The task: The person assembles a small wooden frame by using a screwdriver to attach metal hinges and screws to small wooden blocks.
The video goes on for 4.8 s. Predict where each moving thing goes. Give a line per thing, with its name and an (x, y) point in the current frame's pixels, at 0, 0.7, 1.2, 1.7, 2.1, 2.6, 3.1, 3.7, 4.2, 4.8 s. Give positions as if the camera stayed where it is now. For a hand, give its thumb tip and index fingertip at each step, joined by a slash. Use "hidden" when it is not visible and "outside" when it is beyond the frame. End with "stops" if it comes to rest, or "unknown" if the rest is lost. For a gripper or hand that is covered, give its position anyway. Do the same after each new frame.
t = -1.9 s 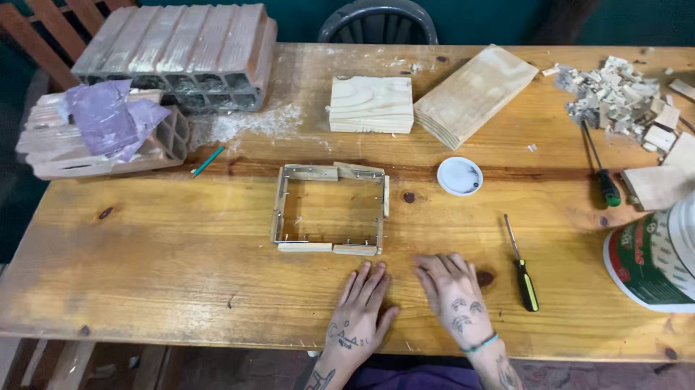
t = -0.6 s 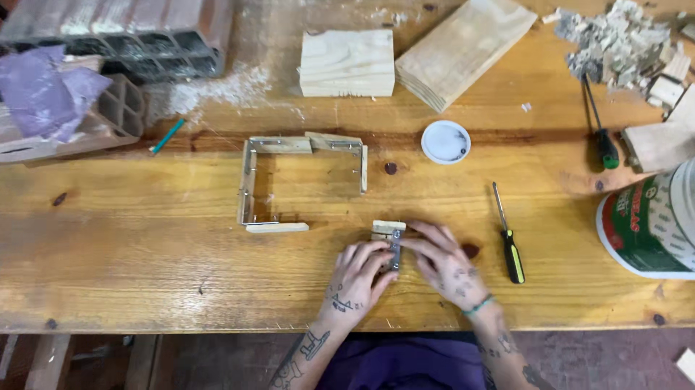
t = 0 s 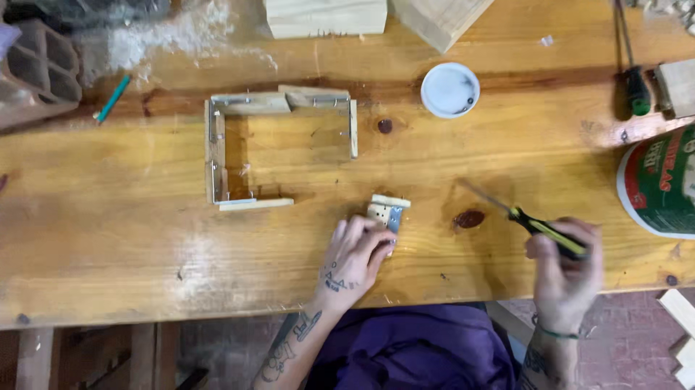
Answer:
yellow and black screwdriver: (534, 225) (445, 233) (422, 231) (408, 243) (396, 252) hidden hidden hidden hidden hidden
small wooden corner piece with metal bracket: (388, 218) (382, 214) (380, 214) (376, 218) (376, 216) (365, 210) stops
left hand: (392, 244)/(393, 238) (395, 241)/(391, 238) (396, 242)/(389, 239) (397, 245)/(389, 240) (397, 247)/(390, 238) (401, 244)/(377, 247) (399, 245)/(385, 242) (399, 242)/(387, 239) (403, 245)/(392, 237) (401, 247)/(386, 240)
right hand: (542, 235)/(551, 227) (453, 229)/(464, 206) (433, 217)/(426, 208) (408, 219)/(414, 238) (448, 196)/(423, 241) (381, 200)/(378, 237) (371, 216)/(408, 249) (385, 226)/(418, 262) (404, 200)/(416, 247) (387, 226)/(408, 262)

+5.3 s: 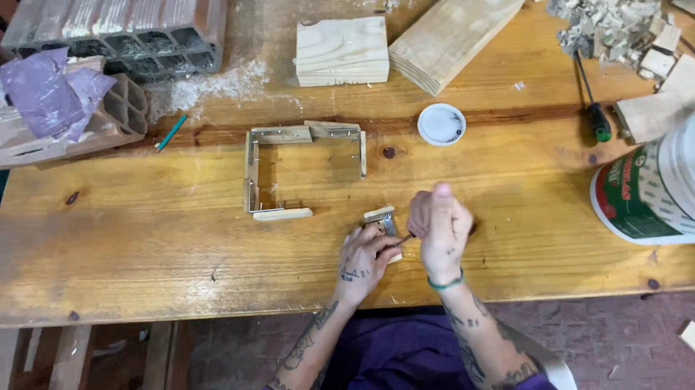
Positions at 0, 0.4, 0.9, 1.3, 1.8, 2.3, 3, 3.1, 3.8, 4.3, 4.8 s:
yellow and black screwdriver: (408, 237) (410, 214) (414, 219) (418, 224) (399, 224) (403, 221) hidden hidden hidden hidden hidden
right hand: (446, 187)/(429, 231) (405, 177)/(394, 208) (403, 205)/(399, 245) (444, 193)/(420, 207) (394, 195)/(381, 235) (398, 177)/(394, 202) (435, 253)/(410, 242) (418, 251)/(414, 234) (414, 252)/(388, 235) (393, 238)/(396, 212) (394, 231)/(399, 202)

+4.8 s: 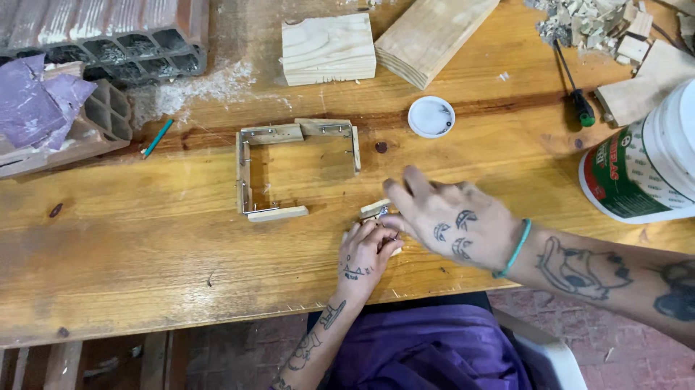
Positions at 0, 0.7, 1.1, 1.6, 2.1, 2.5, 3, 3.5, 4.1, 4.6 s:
right hand: (392, 219)/(395, 190) (394, 239)/(390, 216) (392, 229)/(398, 206) (412, 226)/(394, 213) (390, 237)/(412, 202) (437, 208)/(406, 205) (399, 227)/(402, 211) (404, 223)/(380, 211) (401, 224)/(379, 205) (402, 235)/(409, 221)

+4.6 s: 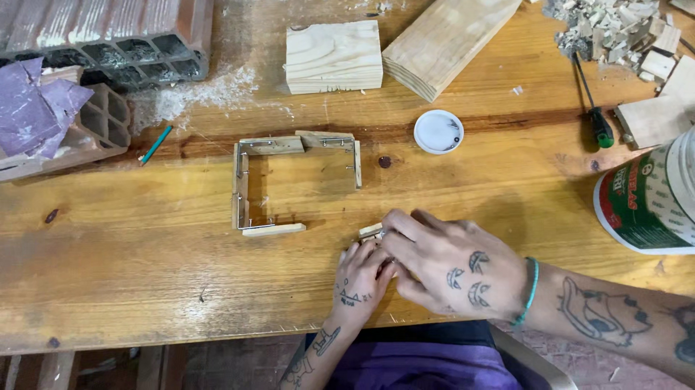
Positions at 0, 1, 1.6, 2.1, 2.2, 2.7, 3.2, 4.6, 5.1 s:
yellow and black screwdriver: hidden hidden hidden (494, 171) (488, 192) (507, 229) (425, 234) (380, 222) (364, 247)
small wooden corner piece with metal bracket: (371, 234) (380, 237) (381, 236) (381, 236) (381, 237) (382, 245) (382, 244) (376, 242) (384, 260)
left hand: (396, 261)/(388, 260) (402, 263)/(393, 262) (403, 265)/(392, 264) (397, 262)/(393, 260) (395, 262)/(393, 262) (388, 250)/(386, 238) (387, 243)/(386, 238) (382, 244)/(376, 246) (382, 243)/(378, 243)
right hand: (399, 270)/(407, 256) (396, 262)/(419, 252) (430, 212)/(433, 216) (503, 145)/(492, 121) (497, 175)/(487, 155) (505, 223)/(517, 215) (419, 234)/(436, 211) (365, 215)/(368, 213) (369, 220)/(386, 244)

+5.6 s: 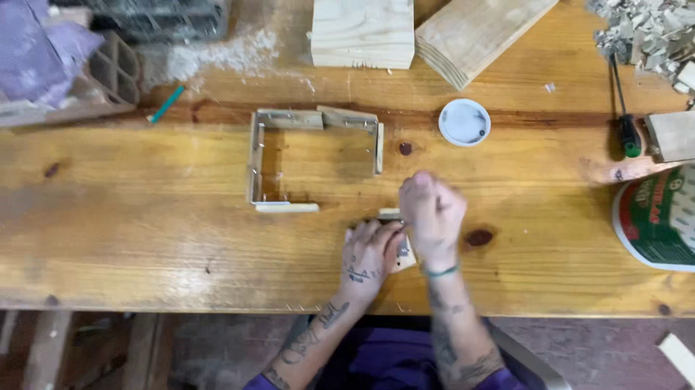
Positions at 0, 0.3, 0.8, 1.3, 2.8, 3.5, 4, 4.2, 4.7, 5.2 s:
yellow and black screwdriver: (382, 264) (369, 280) (407, 254) (443, 230) (434, 239) hidden hidden hidden hidden hidden
small wooden corner piece with metal bracket: (401, 241) (400, 218) (399, 240) (404, 237) (406, 239) (405, 240) (404, 242) (404, 242) (405, 240) (406, 249)
left hand: (402, 233)/(399, 229) (413, 253)/(406, 227) (403, 234)/(403, 230) (404, 236)/(405, 231) stops
right hand: (426, 176)/(413, 218) (341, 295)/(348, 303) (422, 209)/(410, 250) (496, 204)/(467, 225) (443, 251)/(436, 229) (452, 244)/(430, 241) (446, 241)/(436, 241) (401, 236)/(445, 231) (447, 230)/(431, 217) (440, 231)/(431, 209)

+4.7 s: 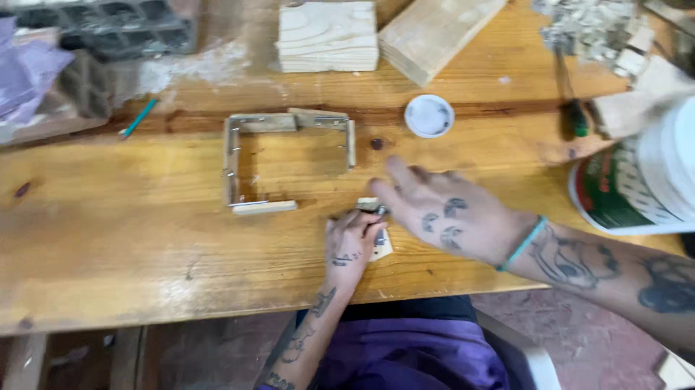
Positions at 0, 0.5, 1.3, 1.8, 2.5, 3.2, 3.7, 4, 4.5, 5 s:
right hand: (408, 207)/(392, 196) (400, 207)/(390, 189) (398, 206)/(405, 192) (403, 210)/(389, 186) (391, 207)/(390, 197) (405, 206)/(382, 198) (395, 203)/(390, 195) (394, 202)/(389, 193) (401, 202)/(390, 192) (411, 202)/(392, 187)

